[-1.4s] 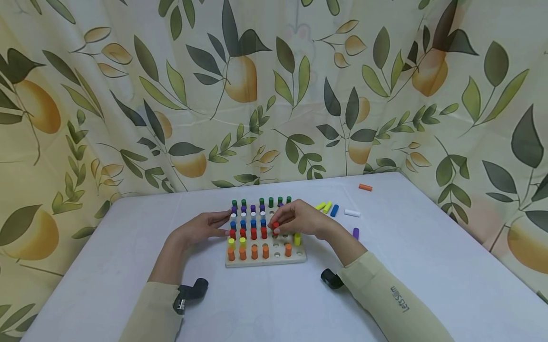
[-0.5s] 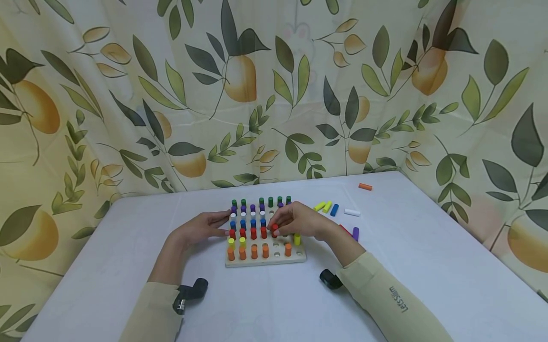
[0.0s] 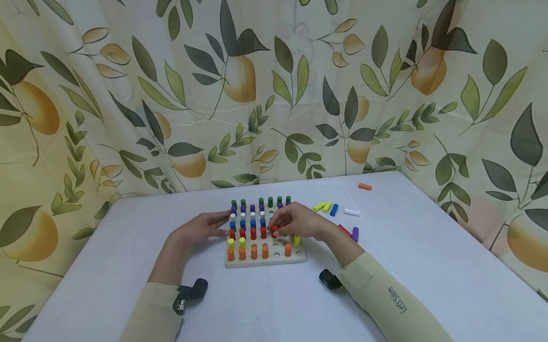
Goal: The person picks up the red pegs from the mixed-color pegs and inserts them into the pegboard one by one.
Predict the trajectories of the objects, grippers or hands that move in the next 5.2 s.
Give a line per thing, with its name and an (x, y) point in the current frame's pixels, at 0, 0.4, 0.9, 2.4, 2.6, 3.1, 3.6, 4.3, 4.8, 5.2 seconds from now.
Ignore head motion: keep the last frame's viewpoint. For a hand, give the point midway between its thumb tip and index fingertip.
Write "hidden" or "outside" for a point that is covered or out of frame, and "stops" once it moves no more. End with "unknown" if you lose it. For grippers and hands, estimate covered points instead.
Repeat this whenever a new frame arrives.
right hand: (282, 231) (282, 230) (282, 230) (283, 223) (283, 221) (286, 216) (293, 209) (305, 198) (313, 194) (329, 184)

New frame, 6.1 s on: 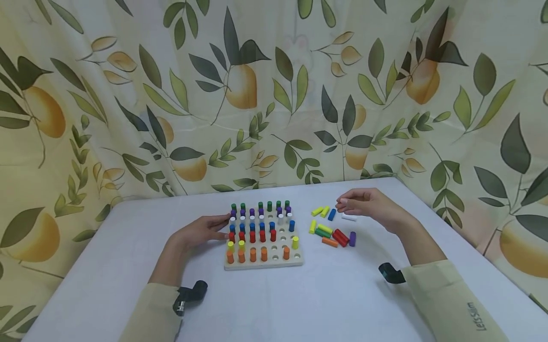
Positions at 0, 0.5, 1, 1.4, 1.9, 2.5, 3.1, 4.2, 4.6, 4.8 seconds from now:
red peg: (342, 236) (342, 236) (342, 236) (342, 236) (343, 235) (343, 235) (342, 233) (342, 226) (341, 221) (341, 219)
right hand: (348, 202) (348, 212) (348, 222) (345, 227) (345, 225) (347, 226) (347, 229) (345, 223) (344, 218) (344, 218)

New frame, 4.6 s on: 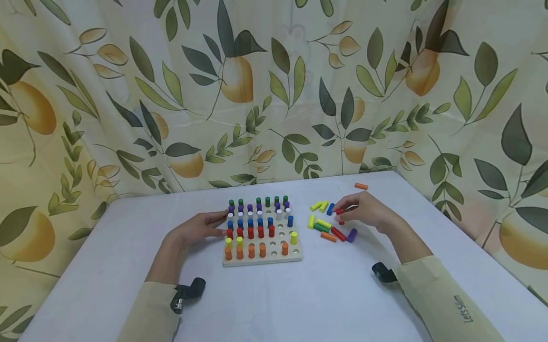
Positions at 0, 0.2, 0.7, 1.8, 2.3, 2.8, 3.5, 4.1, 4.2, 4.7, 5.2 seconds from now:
red peg: (340, 217) (339, 215) (337, 212) (333, 207) (332, 205) (328, 207) (319, 207) (312, 211) (310, 212) (303, 216) (298, 217)
right hand: (343, 213) (343, 213) (341, 208) (338, 205) (338, 204) (334, 204) (324, 206) (317, 210) (316, 211) (310, 214) (305, 214)

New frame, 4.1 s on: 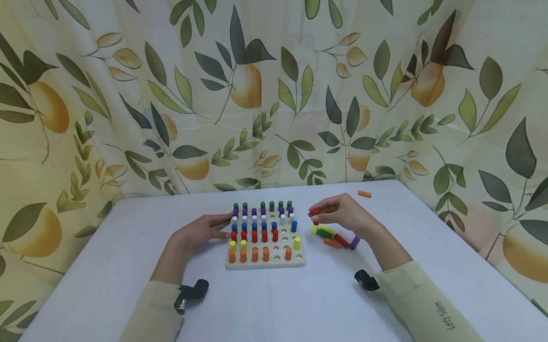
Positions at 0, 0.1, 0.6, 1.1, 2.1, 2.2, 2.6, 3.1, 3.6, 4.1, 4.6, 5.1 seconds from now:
red peg: (316, 217) (314, 218) (307, 221) (302, 221) (293, 224) (292, 224) (288, 226) (286, 229) (286, 232) stops
right hand: (321, 215) (320, 216) (314, 219) (309, 219) (300, 221) (299, 222) (296, 223) (293, 227) (294, 230) stops

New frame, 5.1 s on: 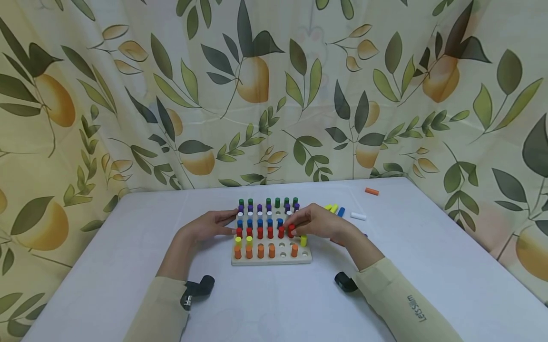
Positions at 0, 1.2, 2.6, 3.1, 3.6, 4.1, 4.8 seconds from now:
right hand: (298, 229) (298, 229) (298, 230) (298, 227) (299, 225) (302, 222) (307, 219)

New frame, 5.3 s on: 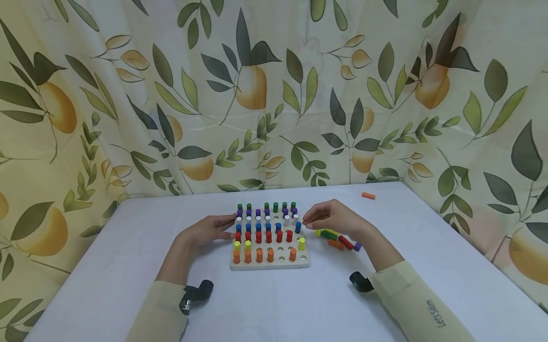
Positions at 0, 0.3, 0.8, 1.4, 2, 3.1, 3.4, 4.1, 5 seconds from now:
red peg: (346, 243) (346, 243) (346, 243) (346, 243) (346, 243) (347, 242) (344, 241) (341, 235) (339, 227)
right hand: (315, 223) (318, 223) (331, 224) (345, 229) (347, 231) (350, 237) (351, 238) (345, 232) (344, 227)

